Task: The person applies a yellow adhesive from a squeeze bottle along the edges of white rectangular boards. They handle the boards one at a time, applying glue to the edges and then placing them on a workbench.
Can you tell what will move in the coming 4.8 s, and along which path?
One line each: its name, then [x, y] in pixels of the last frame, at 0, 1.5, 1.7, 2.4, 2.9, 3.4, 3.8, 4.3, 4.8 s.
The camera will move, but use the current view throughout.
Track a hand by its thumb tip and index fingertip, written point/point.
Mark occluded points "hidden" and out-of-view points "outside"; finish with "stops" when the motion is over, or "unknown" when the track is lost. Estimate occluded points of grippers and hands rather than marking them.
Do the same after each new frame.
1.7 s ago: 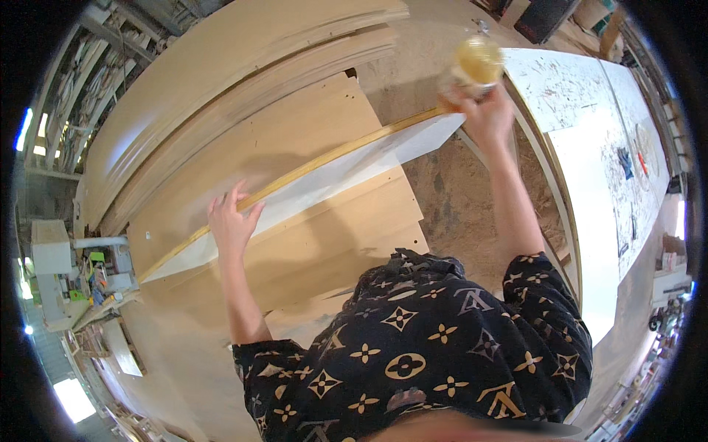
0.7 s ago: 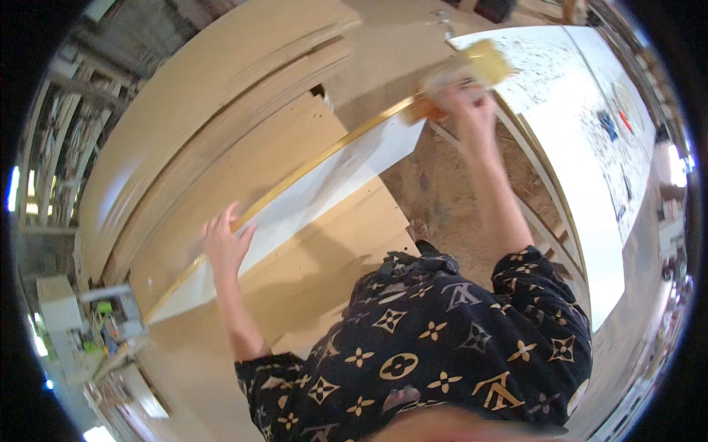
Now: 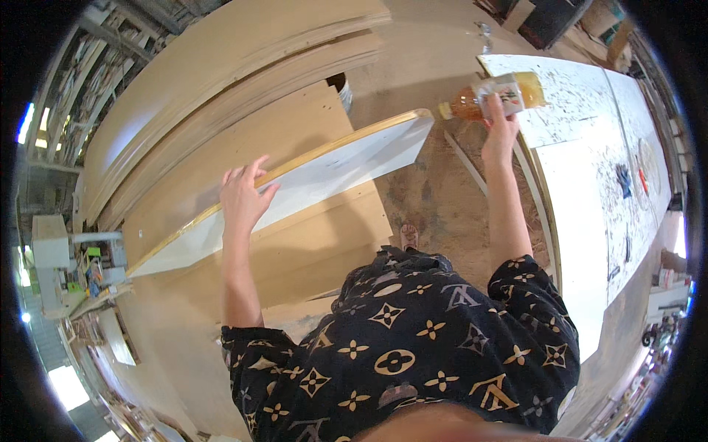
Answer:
squeeze bottle of yellow glue: [498, 97] [485, 97] [445, 88] [439, 80] [388, 92] [465, 97] [457, 113] [423, 87] [454, 119]
white board with rounded corner: [290, 188] [292, 190] [293, 190] [288, 185] [285, 184] [281, 187] [280, 188] [277, 191] [268, 200]
left hand: [275, 186]/[266, 158] [275, 199]/[268, 171] [274, 197]/[265, 166] [261, 199]/[252, 170] [257, 199]/[248, 170] [255, 201]/[246, 173] [253, 205]/[245, 176] [243, 211]/[235, 182] [226, 217]/[218, 189]
right hand: [495, 95]/[498, 94] [469, 104]/[481, 91] [420, 113]/[441, 94] [418, 101]/[440, 90] [380, 118]/[403, 102] [453, 98]/[458, 94] [450, 112]/[452, 110] [400, 108]/[421, 95] [448, 116]/[448, 115]

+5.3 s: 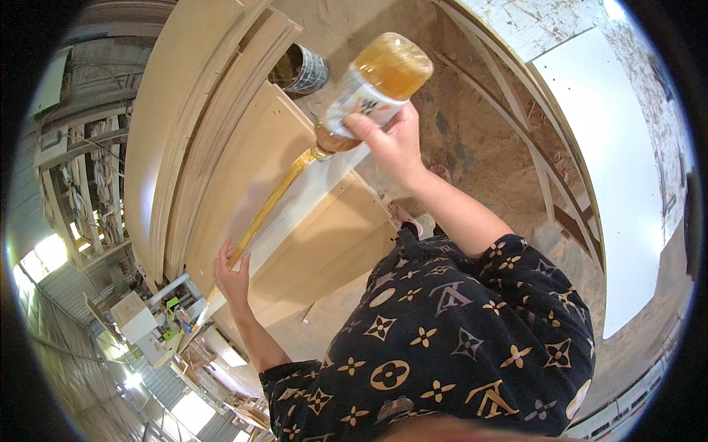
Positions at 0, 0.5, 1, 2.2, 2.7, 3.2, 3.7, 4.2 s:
squeeze bottle of yellow glue: [372, 94] [378, 95] [377, 96] [389, 108] [376, 104] [381, 110] [396, 113] [409, 119]
left hand: [247, 256]/[229, 241] [245, 257]/[227, 241] [244, 260]/[226, 244] [238, 259]/[222, 245] [238, 263]/[223, 248] [236, 264]/[222, 250] stops
right hand: [350, 123]/[361, 93] [358, 121]/[367, 95] [366, 110]/[372, 95] [377, 110]/[385, 103] [369, 117]/[375, 106] [371, 124]/[376, 110] [384, 115]/[392, 109] [396, 115]/[407, 113]

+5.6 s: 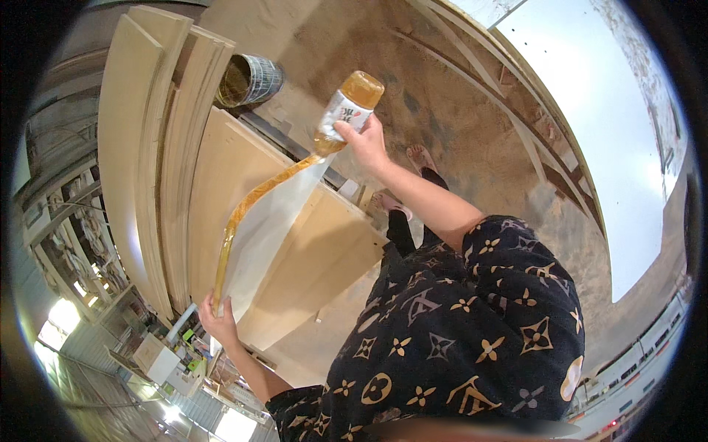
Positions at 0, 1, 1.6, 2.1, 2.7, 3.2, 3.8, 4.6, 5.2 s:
squeeze bottle of yellow glue: [347, 113] [365, 111] [358, 111] [387, 90] [366, 38] [362, 10] [299, 26] [244, 344] [244, 341]
white board with rounded corner: [252, 249] [253, 247] [252, 247] [259, 248] [266, 271] [285, 275] [285, 287] [281, 290] [280, 293]
left hand: [226, 300]/[210, 292] [228, 302]/[211, 295] [229, 299]/[210, 292] [241, 281]/[218, 277] [260, 268]/[233, 297] [294, 275]/[288, 272] [292, 301]/[286, 275] [287, 295]/[284, 266] [286, 297]/[285, 267]
right hand: [336, 125]/[344, 110] [352, 115]/[362, 110] [350, 118]/[356, 112] [386, 82]/[384, 92] [368, 23]/[352, 41] outside/[352, 14] [291, 12]/[286, 25] [260, 342]/[240, 340] [259, 340]/[238, 339]

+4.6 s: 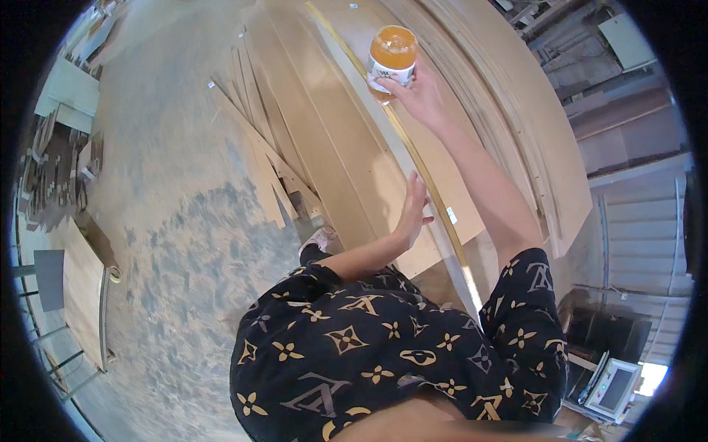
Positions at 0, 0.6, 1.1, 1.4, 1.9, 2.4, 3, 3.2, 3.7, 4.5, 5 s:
squeeze bottle of yellow glue: [392, 63] [391, 64] [441, 137] [458, 117] [379, 39] [328, 9] [323, 15] [324, 34] outside [323, 18] [405, 33]
white board with rounded corner: [404, 157] [404, 156] [402, 157] [399, 153] [391, 132] [387, 116] stops
left hand: [417, 180]/[414, 173] [422, 182]/[414, 175] [420, 184]/[410, 177] [415, 182]/[410, 177] [427, 192]/[417, 185] [438, 202]/[423, 188] [435, 209]/[421, 193] [436, 207]/[421, 190] [438, 210]/[423, 193] stops
right hand: [380, 85]/[396, 60] [380, 84]/[395, 56] [430, 162]/[434, 132] [442, 136]/[447, 117] [366, 58]/[377, 38] [325, 25]/[338, 5] [319, 33]/[328, 9] [324, 49]/[325, 22] [323, 14]/outside [322, 37]/[330, 13] [393, 38]/[399, 29]

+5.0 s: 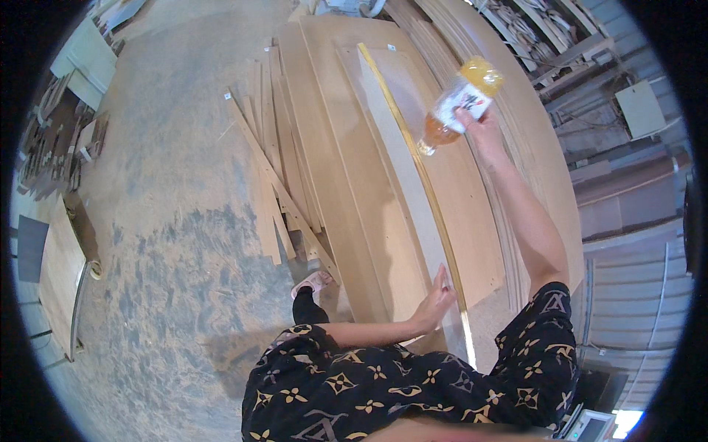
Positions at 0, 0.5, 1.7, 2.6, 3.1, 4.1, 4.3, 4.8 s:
squeeze bottle of yellow glue: [461, 105] [489, 117] [352, 27] [361, 36] [351, 28] [352, 56] [347, 39] [340, 12]
white board with rounded corner: [415, 186] [414, 186] [410, 172] [407, 172] [406, 173] [399, 180] [398, 180] [395, 172]
right hand: [452, 110]/[454, 98] [495, 109]/[481, 112] [347, 46]/[365, 28] [354, 53]/[366, 29] [344, 43]/[359, 25] [346, 70]/[353, 43] [343, 58]/[354, 36] [331, 25]/[350, 14]

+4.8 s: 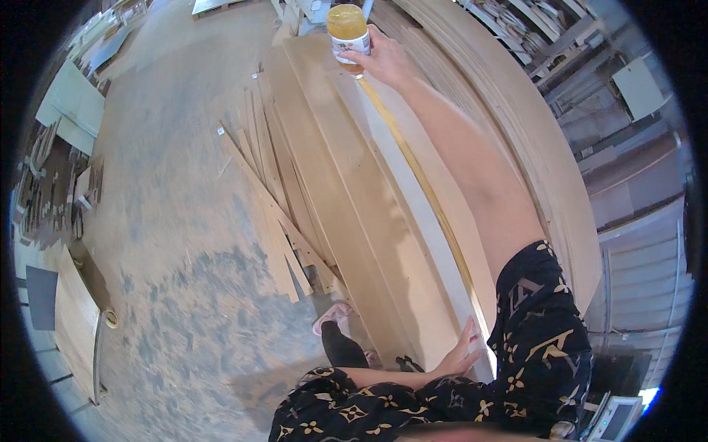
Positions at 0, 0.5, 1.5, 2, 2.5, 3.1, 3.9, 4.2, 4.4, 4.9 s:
squeeze bottle of yellow glue: [348, 39] [476, 185] [464, 406] [442, 415] [426, 425] outside outside outside outside outside
white board with rounded corner: [421, 208] [409, 239] [409, 279] [406, 282] [417, 288] stops
left hand: [479, 349]/[466, 319] [441, 306]/[439, 295] [345, 273]/[374, 284] [342, 265]/[356, 284] [364, 290]/[358, 302] [432, 362]/[427, 380] [441, 407]/[430, 411] [459, 413]/[446, 416] [471, 425]/[456, 426] [486, 435]/[500, 428]
right hand: [341, 57]/[359, 40] [461, 197]/[467, 179] [468, 409]/[467, 404] [446, 421]/[445, 413] [430, 431]/[428, 420] outside/[395, 439] outside outside outside outside

